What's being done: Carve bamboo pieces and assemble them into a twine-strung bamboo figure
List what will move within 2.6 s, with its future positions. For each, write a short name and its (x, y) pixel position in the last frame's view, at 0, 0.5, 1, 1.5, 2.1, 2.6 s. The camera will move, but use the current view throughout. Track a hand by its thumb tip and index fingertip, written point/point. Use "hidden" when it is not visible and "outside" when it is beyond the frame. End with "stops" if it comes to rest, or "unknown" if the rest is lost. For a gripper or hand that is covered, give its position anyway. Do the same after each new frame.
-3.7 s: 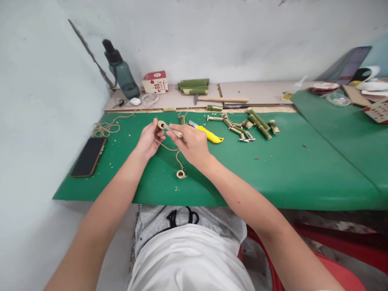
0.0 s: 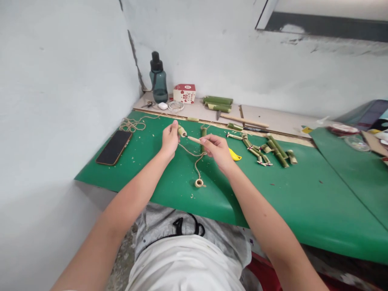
short hollow bamboo piece on twine: (182, 132) (176, 131) (189, 133) stops
left hand: (177, 118)/(180, 132) (173, 119)/(177, 130) (185, 122)/(185, 133) (188, 123)/(187, 135) stops
right hand: (200, 139)/(200, 143) (204, 137)/(200, 136) (196, 143)/(195, 140) (196, 144)/(193, 141) (195, 144)/(194, 143) (198, 145)/(196, 143)

